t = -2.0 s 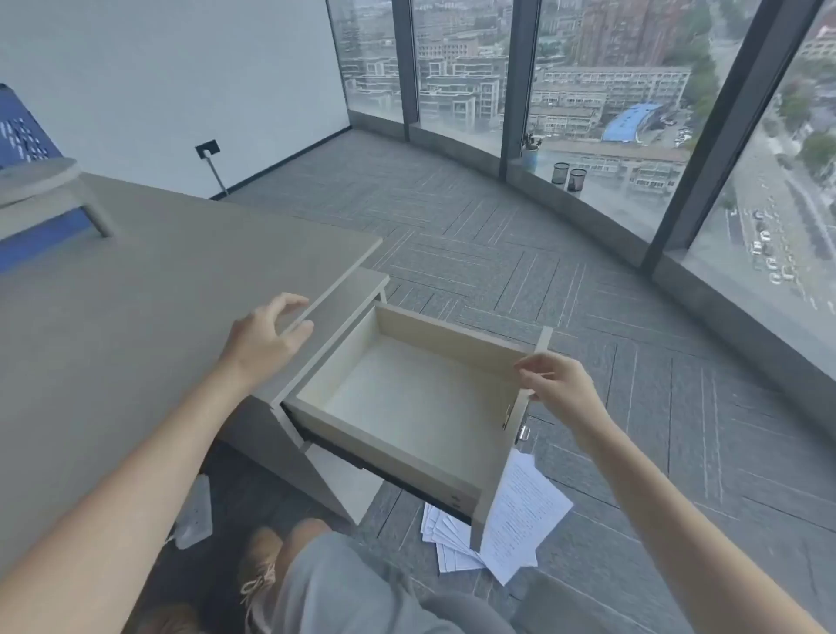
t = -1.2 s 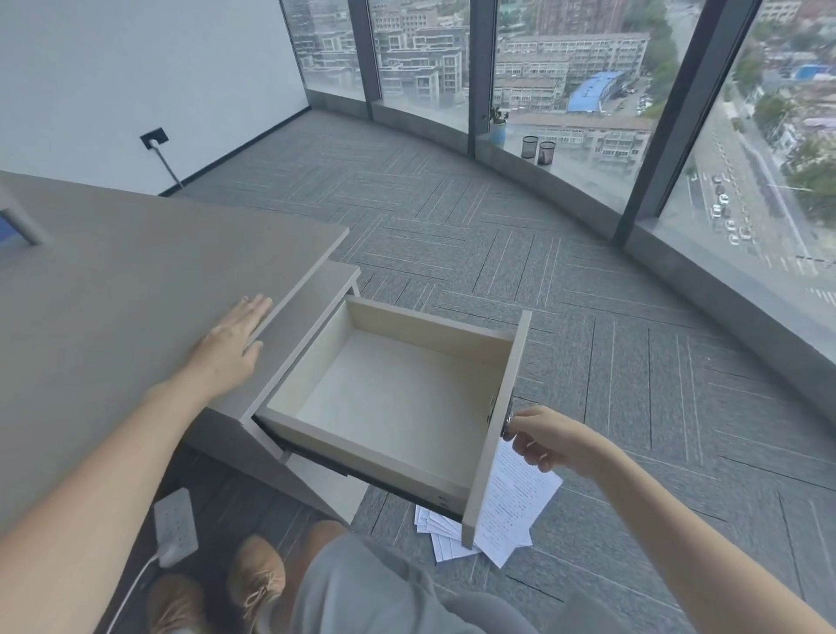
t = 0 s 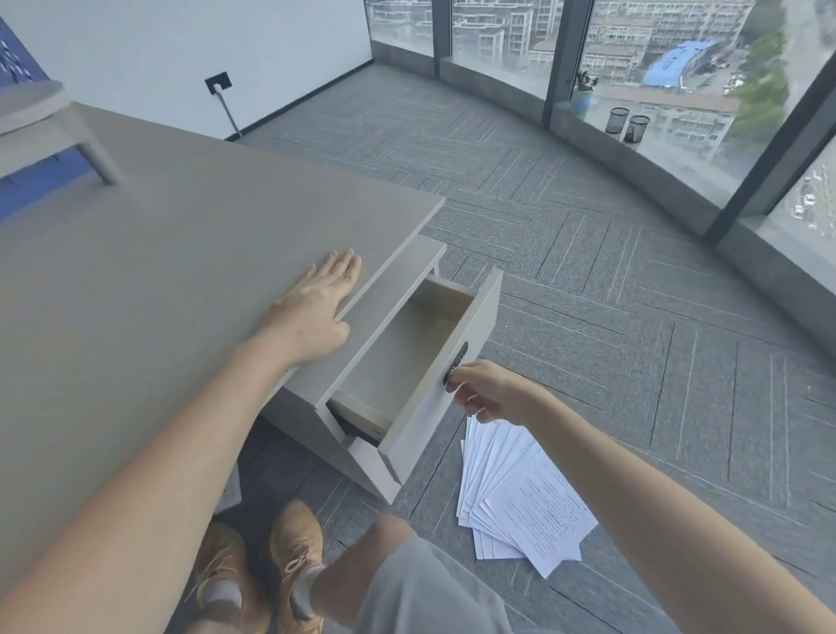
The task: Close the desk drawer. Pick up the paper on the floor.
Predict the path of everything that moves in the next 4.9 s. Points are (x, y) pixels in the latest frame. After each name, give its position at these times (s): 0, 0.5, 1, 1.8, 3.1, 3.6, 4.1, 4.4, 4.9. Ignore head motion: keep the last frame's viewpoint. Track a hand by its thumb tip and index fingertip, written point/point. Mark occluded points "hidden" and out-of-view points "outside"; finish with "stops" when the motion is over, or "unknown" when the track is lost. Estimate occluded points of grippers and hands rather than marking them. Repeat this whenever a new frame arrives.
grey desk drawer with lock: (425, 370) (392, 365) (382, 352) (373, 340) stops
small metal key: (451, 379) (403, 357) (389, 350) (390, 345) (380, 347) (380, 347) (380, 347) hidden hidden
left hand: (334, 318)/(354, 249) (333, 317)/(352, 249) (333, 316)/(355, 248) (331, 317)/(354, 250) (460, 370)/(460, 344) (483, 389)/(482, 378) (490, 419)/(490, 414) (485, 450)/(483, 443) (481, 478)/(470, 465)
right hand: (454, 383)/(454, 393) (405, 362)/(404, 372) (392, 355)/(392, 361) (406, 358)/(400, 361) (570, 388)/(568, 379) (573, 405)/(573, 409) (565, 446)/(568, 451) (562, 477)/(565, 483) (553, 505)/(577, 506)

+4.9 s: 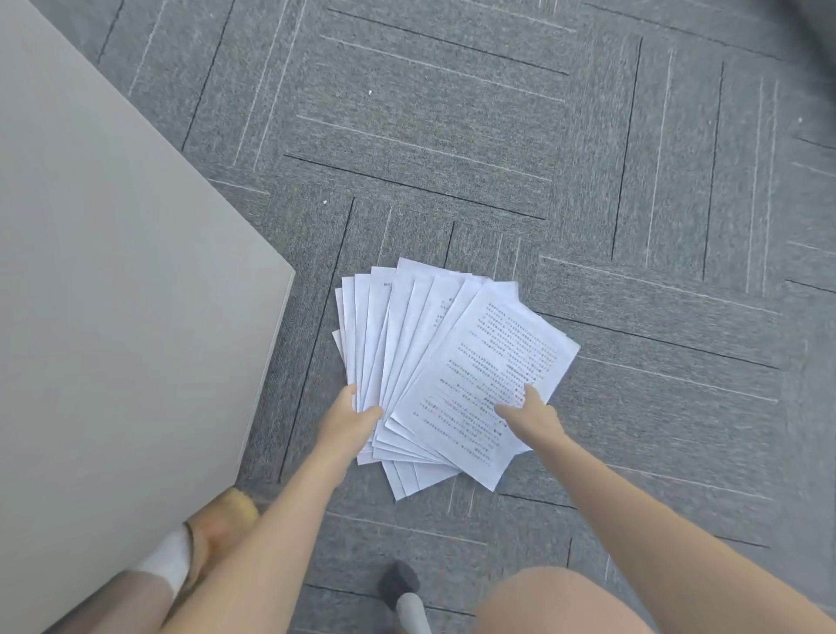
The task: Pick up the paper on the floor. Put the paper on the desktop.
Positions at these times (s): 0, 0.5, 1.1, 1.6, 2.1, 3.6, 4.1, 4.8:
stack of printed white paper: (448, 373) (439, 369) (429, 374) (420, 375) (423, 378) hidden hidden hidden
left hand: (378, 407)/(356, 380) (382, 399)/(351, 378) (384, 401)/(355, 391) (390, 416)/(384, 402) (397, 406)/(386, 376) unknown
right hand: (498, 403)/(526, 384) (475, 397)/(504, 368) (454, 392)/(474, 357) (440, 395)/(466, 360) (471, 389)/(481, 368) unknown

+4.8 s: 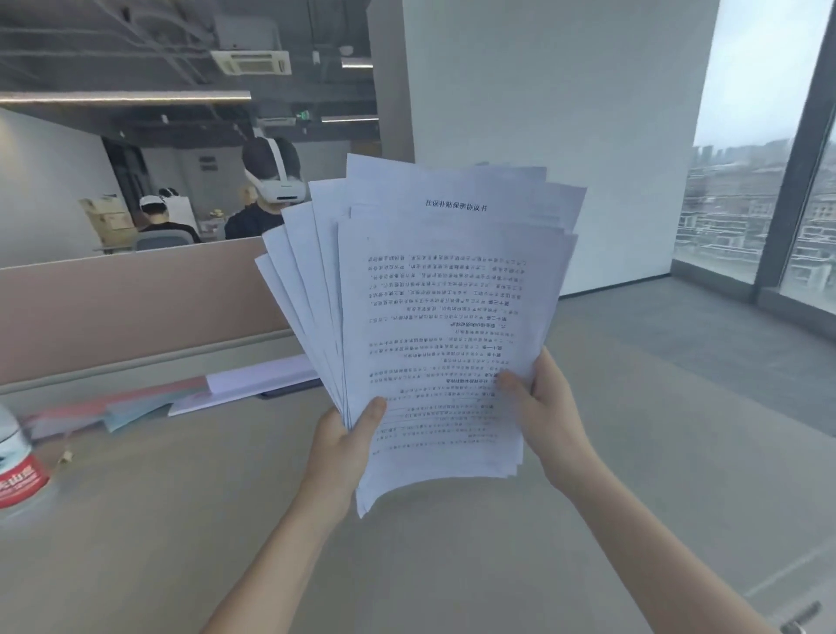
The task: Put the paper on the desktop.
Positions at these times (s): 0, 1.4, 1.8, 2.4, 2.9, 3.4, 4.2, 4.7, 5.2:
stack of printed white paper: (428, 333) (423, 381) (427, 385) (421, 393) (420, 392) (417, 383) (414, 370) (481, 392) (543, 396)
left hand: (382, 399)/(391, 389) (393, 397)/(394, 391) (402, 407)/(401, 403) (399, 414)/(400, 405) (391, 410)/(395, 407) (392, 411)/(393, 407) (388, 410)/(390, 406) (442, 381)/(456, 390) (499, 393)/(500, 378)
right hand: (510, 379)/(499, 343) (469, 363)/(472, 346) (473, 358)/(483, 338) (412, 328)/(391, 283) (471, 345)/(481, 320) (466, 386)/(464, 377) (471, 410)/(471, 410) (544, 395)/(526, 380) (598, 392)/(587, 383)

